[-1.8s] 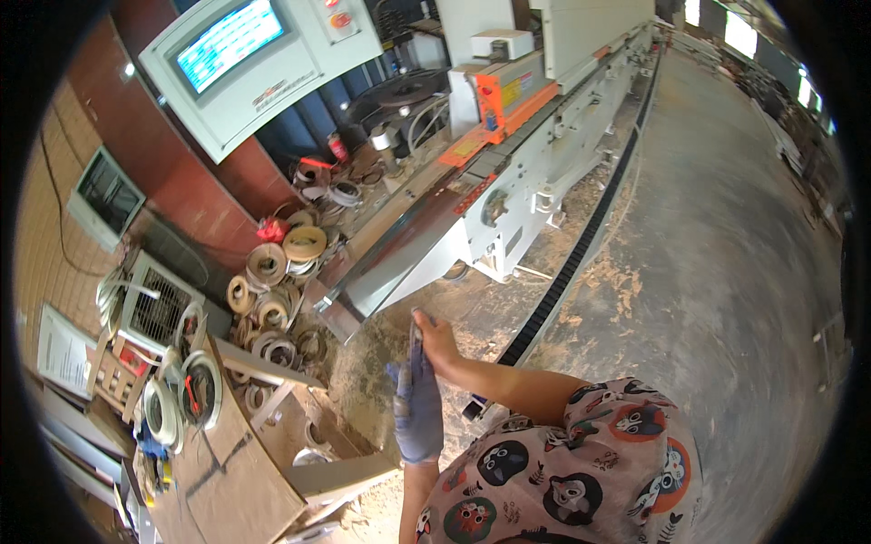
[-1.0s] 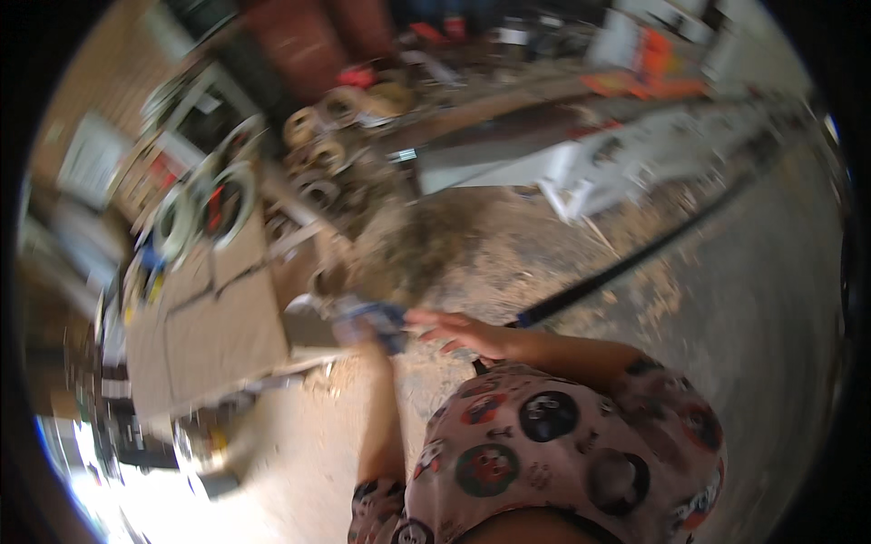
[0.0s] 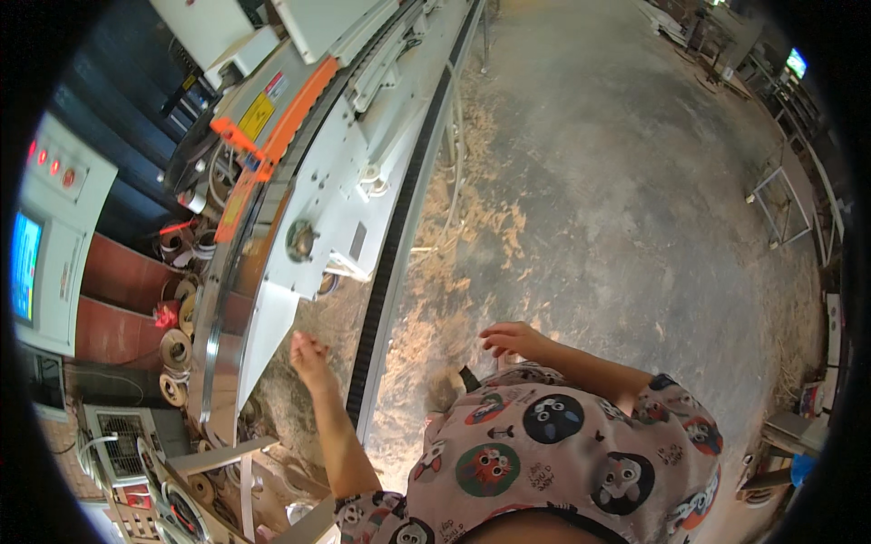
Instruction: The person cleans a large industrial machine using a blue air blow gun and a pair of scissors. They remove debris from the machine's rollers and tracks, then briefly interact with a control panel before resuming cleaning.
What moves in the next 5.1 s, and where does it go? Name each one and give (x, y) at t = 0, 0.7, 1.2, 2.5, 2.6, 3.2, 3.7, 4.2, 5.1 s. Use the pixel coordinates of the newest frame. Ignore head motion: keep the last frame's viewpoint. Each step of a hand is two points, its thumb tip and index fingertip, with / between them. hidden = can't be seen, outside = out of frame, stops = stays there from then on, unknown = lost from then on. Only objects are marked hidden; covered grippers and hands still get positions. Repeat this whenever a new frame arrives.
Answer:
blue air blow gun with clear hose: hidden (456, 182) (456, 182) outside outside outside outside outside outside
left hand: (294, 333)/(311, 339) (467, 35)/(461, 45) (471, 12)/(473, 21) outside outside outside outside outside (518, 2)/(517, 2)
right hand: (488, 338)/(480, 336) (575, 86)/(570, 91) (603, 62)/(601, 69) outside outside outside outside outside outside

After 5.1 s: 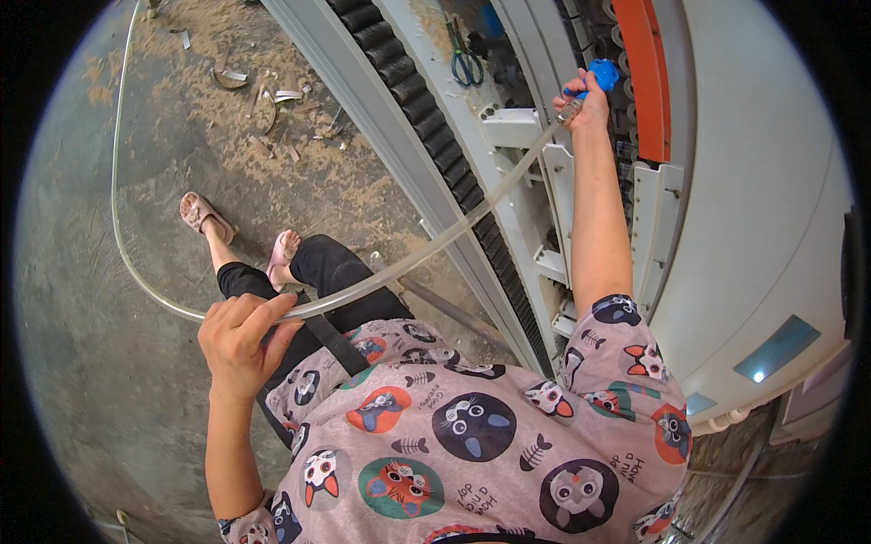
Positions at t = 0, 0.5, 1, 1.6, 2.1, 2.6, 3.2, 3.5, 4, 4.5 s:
blue air blow gun with clear hose: (600, 76) (603, 67) (605, 74) (597, 66) (598, 63) (598, 63) (604, 62) (607, 54) (615, 49) (621, 54)
left hand: (299, 322)/(285, 302) (294, 333)/(280, 313) (276, 337)/(264, 317) (266, 332)/(256, 309) (268, 326)/(255, 303) (262, 327)/(250, 303) (257, 331)/(243, 310) (265, 329)/(255, 307) (270, 322)/(259, 299) (276, 322)/(263, 296)
right hand: (590, 71)/(580, 70) (585, 60)/(580, 71) (593, 68)/(585, 71) (582, 61)/(576, 68) (585, 59)/(575, 62) (581, 59)/(570, 68) (588, 60)/(577, 64) (588, 51)/(579, 54) (598, 49)/(584, 50) (602, 53)/(589, 55)

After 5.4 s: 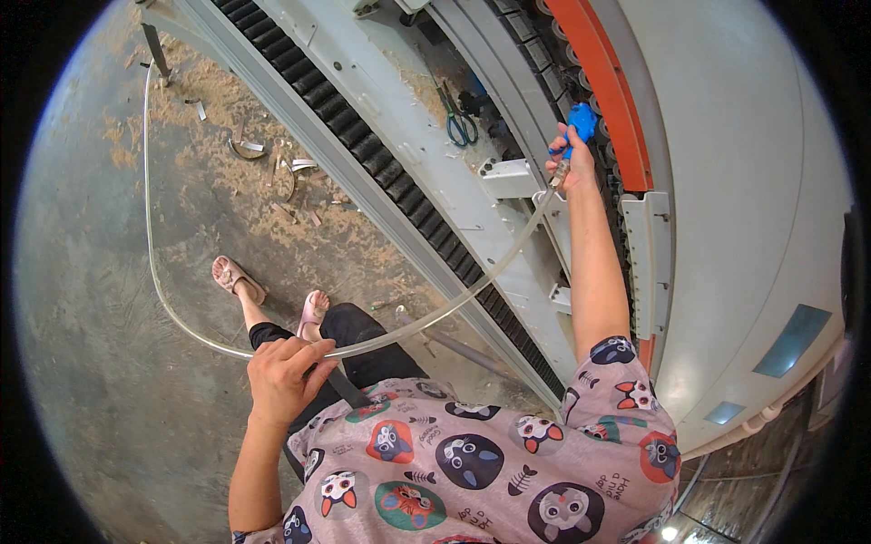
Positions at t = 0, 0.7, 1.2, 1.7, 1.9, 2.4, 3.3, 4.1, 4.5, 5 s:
blue air blow gun with clear hose: (581, 122) (591, 126) (610, 114) (611, 121) (606, 120) (603, 126) (603, 120) (656, 165) hidden hidden
left hand: (332, 361)/(327, 347) (344, 355)/(339, 339) (360, 355)/(355, 339) (365, 362)/(362, 348) (374, 358)/(368, 342) (338, 358)/(331, 342) (336, 349)/(331, 331) (301, 460)/(291, 445) (174, 528)/(152, 512) unknown
right hand: (570, 124)/(557, 124) (580, 130)/(565, 129) (590, 118)/(576, 116) (592, 123)/(575, 121) (589, 121)/(572, 118) (587, 128)/(571, 124) (582, 121)/(567, 122) (638, 172)/(601, 156) unknown

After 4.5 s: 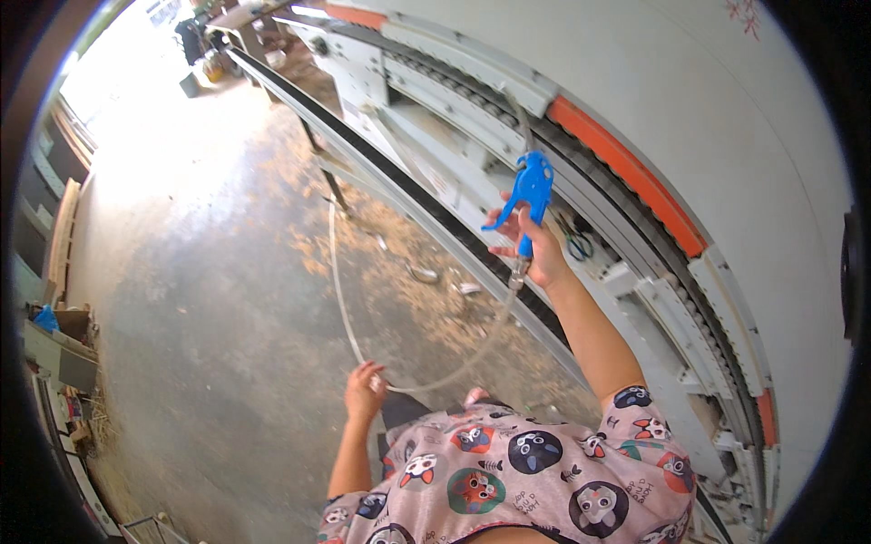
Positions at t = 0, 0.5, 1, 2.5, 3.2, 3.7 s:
blue air blow gun with clear hose: (531, 188) (205, 163) (168, 161) (155, 70) (168, 44) (209, 12)
left hand: (383, 383)/(381, 369) (183, 359)/(186, 356) (127, 172)/(125, 167) (143, 77)/(145, 77) (161, 42)/(165, 42) (210, 6)/(210, 6)
right hand: (525, 208)/(504, 197) (199, 184)/(210, 178) (168, 168)/(169, 161) (154, 70)/(155, 73) (167, 47)/(169, 49) (206, 16)/(208, 17)

